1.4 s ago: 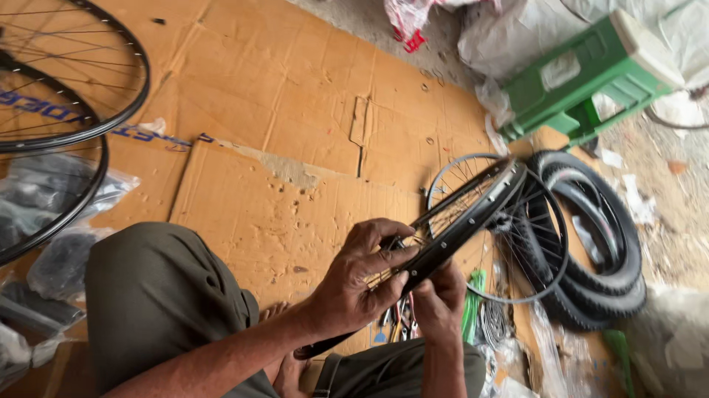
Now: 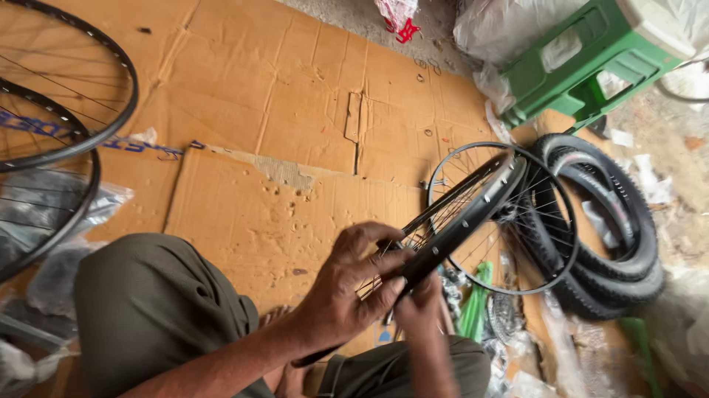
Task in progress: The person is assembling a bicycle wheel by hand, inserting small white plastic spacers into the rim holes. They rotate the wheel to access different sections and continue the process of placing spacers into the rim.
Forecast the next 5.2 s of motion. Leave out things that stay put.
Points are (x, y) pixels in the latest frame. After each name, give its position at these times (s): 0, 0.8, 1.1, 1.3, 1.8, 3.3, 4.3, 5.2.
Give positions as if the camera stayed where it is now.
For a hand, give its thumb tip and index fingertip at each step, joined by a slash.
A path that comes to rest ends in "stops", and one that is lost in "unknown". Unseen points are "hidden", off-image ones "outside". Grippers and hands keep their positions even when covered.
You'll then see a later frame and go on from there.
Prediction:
black spoked bicycle wheel: (417, 256) (420, 247) (410, 242) (405, 245) (401, 245) (402, 249) (402, 248) (418, 243)
left hand: (399, 286)/(411, 254) (399, 269)/(401, 242) (393, 260)/(404, 237) (384, 267)/(398, 238) (380, 267)/(391, 239) (380, 273)/(394, 250) (387, 271)/(393, 244) (387, 265)/(394, 236)
right hand: (387, 277)/(402, 249) (398, 270)/(414, 260) (392, 264)/(388, 249) (413, 252)/(389, 245) (377, 275)/(378, 249) (378, 281)/(363, 255) (381, 257)/(396, 270) (379, 264)/(376, 241)

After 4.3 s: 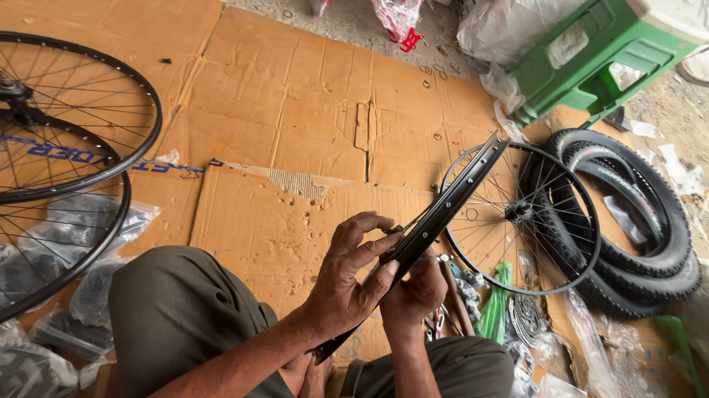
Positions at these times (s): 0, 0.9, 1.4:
black spoked bicycle wheel: (411, 247) (426, 242) (436, 236)
left hand: (396, 268)/(401, 243) (396, 263)/(401, 235) (372, 249)/(381, 229)
right hand: (392, 258)/(407, 269) (390, 264)/(386, 243) (394, 251)/(399, 243)

